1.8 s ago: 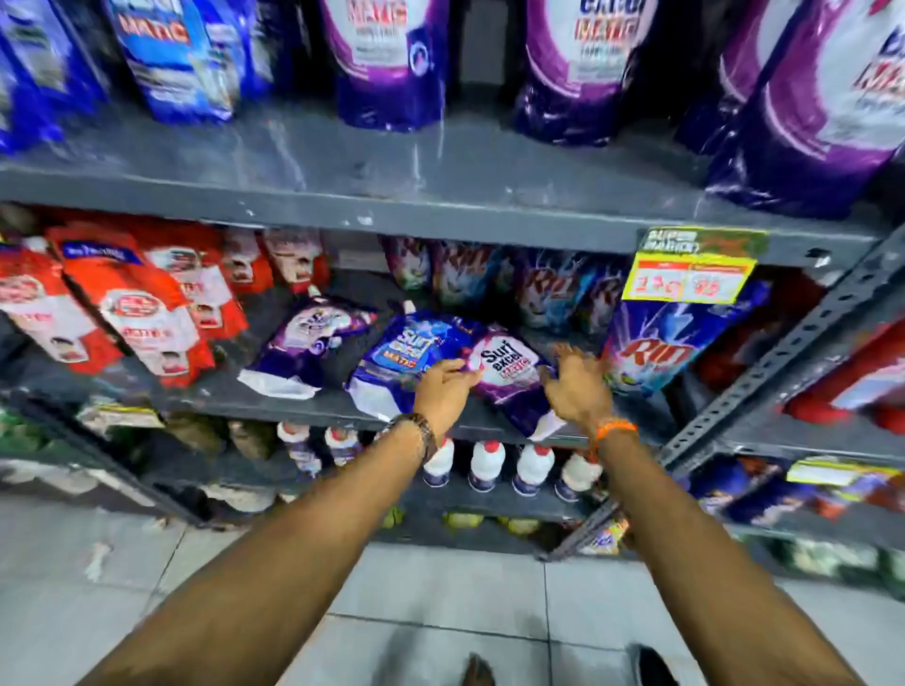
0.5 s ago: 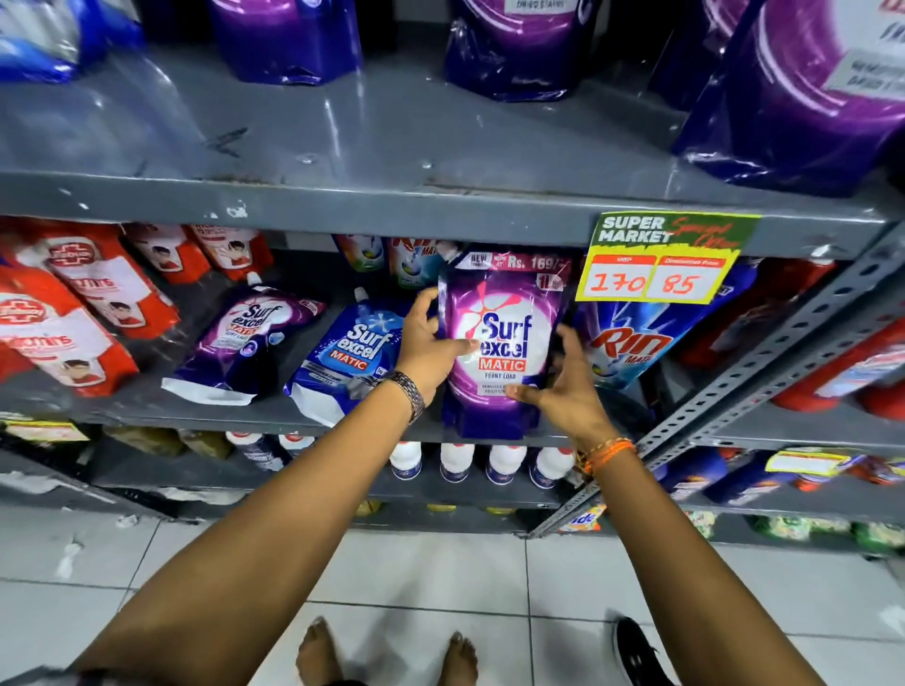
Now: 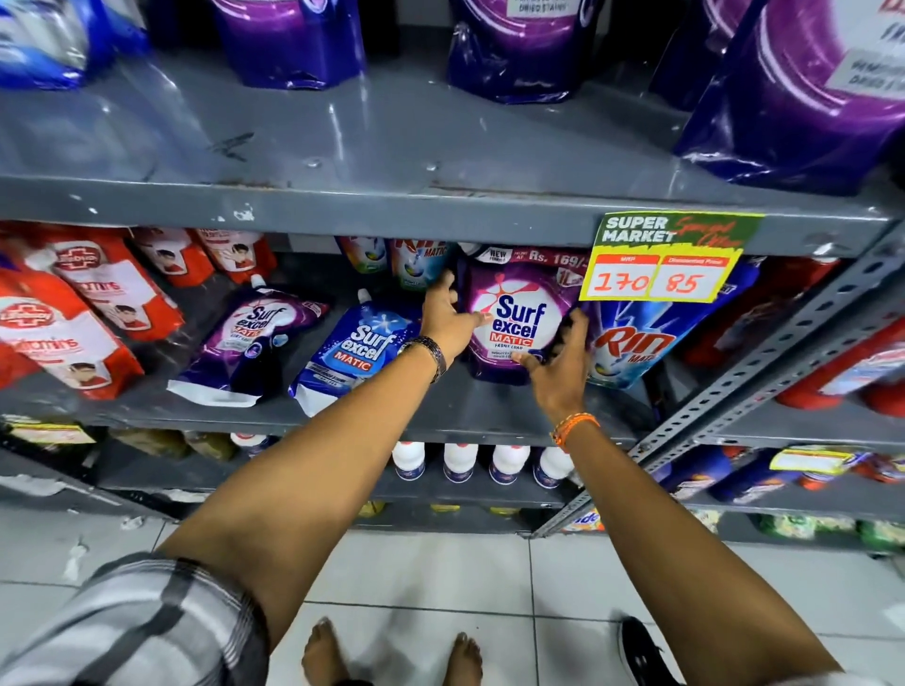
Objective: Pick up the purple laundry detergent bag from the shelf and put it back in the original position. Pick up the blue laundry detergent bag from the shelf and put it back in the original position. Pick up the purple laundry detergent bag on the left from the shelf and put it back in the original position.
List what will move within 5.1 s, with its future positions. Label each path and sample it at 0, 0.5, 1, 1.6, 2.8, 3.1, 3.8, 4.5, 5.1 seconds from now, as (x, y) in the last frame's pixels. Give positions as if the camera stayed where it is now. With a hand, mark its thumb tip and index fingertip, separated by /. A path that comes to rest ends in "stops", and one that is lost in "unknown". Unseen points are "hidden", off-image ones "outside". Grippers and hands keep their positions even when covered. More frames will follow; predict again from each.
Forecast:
blue Surf Excel detergent pouch: (355, 356) (379, 359) (365, 357) (366, 321) (365, 308) stops
purple Surf Excel detergent pouch: (247, 344) (247, 344) (247, 344) (247, 344) (244, 345) (251, 347) (201, 301) (190, 275) (190, 275)
left hand: (489, 325)/(456, 289) (406, 326)/(398, 299) (335, 356)/(341, 354) (334, 336)/(322, 293) (223, 330)/(216, 341) (223, 348)/(215, 328) (196, 326)/(169, 286) (200, 334)/(157, 297) (440, 376)/(425, 342)
right hand: (516, 361)/(565, 312) (490, 384)/(532, 357) (384, 363)/(391, 361) (401, 332)/(419, 299) (297, 350)/(291, 349) (286, 318)/(280, 318) (221, 279)/(260, 261) (240, 334)/(279, 306) (514, 375)/(541, 352)

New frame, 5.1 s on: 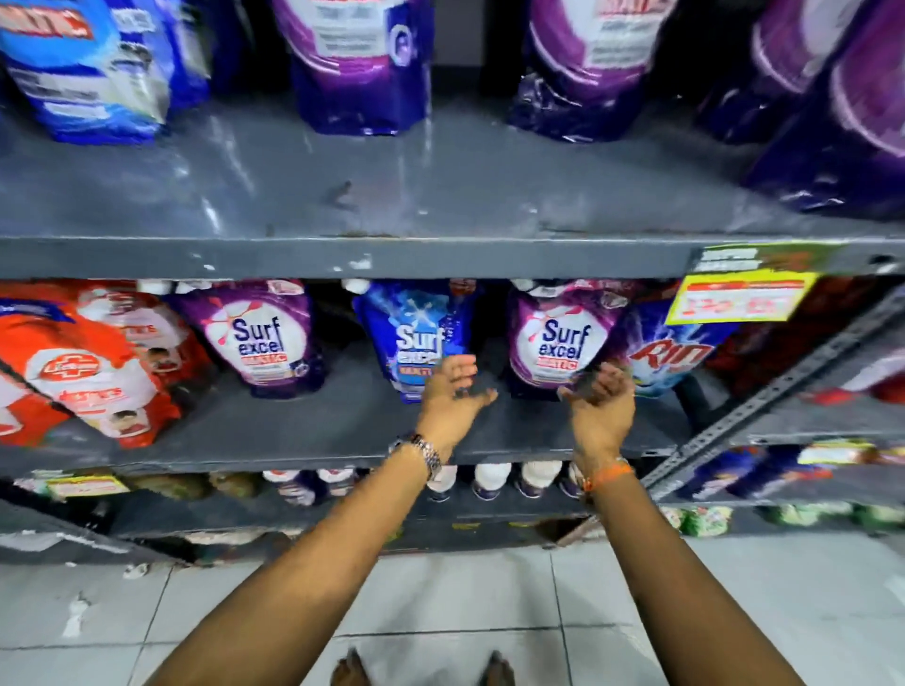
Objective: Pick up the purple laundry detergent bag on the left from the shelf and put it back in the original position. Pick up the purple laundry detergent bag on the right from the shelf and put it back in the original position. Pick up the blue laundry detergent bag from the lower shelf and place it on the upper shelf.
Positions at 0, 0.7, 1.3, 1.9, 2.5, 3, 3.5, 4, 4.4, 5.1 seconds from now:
purple Surf Excel detergent pouch: (561, 337) (550, 359) (311, 391) (249, 384) stops
blue Surf Excel detergent pouch: (414, 337) (414, 337) (414, 337) (414, 337) (419, 342) (421, 366) (315, 440) outside outside outside
left hand: (498, 400)/(477, 367) (533, 415)/(507, 362) (313, 454)/(286, 401) (261, 449)/(223, 398) (417, 421)/(372, 360) (426, 420)/(390, 373) (335, 529)/(295, 429) outside (23, 153)/outside (11, 321)/outside
right hand: (565, 393)/(595, 370) (554, 409)/(569, 362) (324, 437)/(344, 381) (287, 437)/(306, 382) (434, 363)/(463, 309) (431, 375)/(446, 346) (330, 456)/(355, 398) outside outside (90, 178)/(144, 118)

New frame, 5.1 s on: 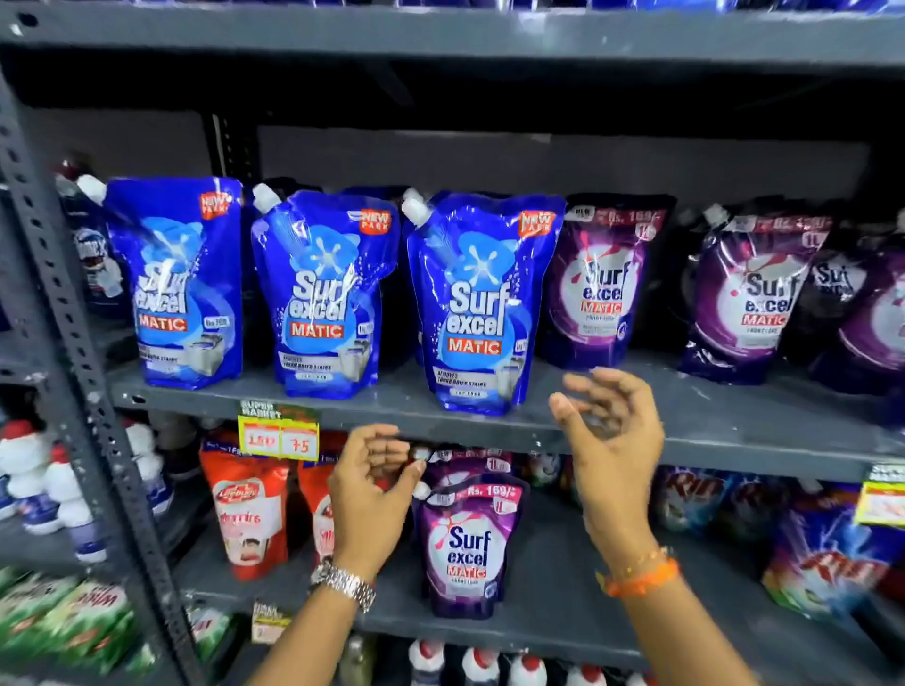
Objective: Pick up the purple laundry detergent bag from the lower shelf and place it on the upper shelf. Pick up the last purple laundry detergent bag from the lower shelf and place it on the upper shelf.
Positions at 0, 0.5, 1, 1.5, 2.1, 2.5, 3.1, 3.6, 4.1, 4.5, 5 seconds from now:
purple Surf Excel detergent pouch: (467, 546) (468, 546) (473, 565) (566, 534) (647, 314) (634, 314) (639, 325) stops
purple Surf Excel detergent pouch: (464, 467) (464, 467) (464, 467) (464, 467) (464, 467) (464, 467) (464, 467) (462, 501) (470, 516) (540, 600) (847, 475)
left hand: (421, 466)/(399, 436) (473, 625)/(428, 564) (474, 640)/(436, 596) (560, 657)/(505, 563) (655, 415)/(577, 339) (634, 402)/(564, 333) (517, 550)/(495, 505) (467, 576)/(425, 515) (475, 573)/(440, 523) (547, 676)/(499, 611) (865, 624)/(771, 504)
right hand: (558, 399)/(590, 377) (495, 557)/(508, 525) (505, 569)/(512, 559) (623, 535)/(631, 508) (707, 297)/(713, 286) (685, 295)/(697, 285) (715, 477)/(721, 455) (483, 511)/(505, 478) (496, 525)/(502, 501) (571, 601)/(575, 565) outside

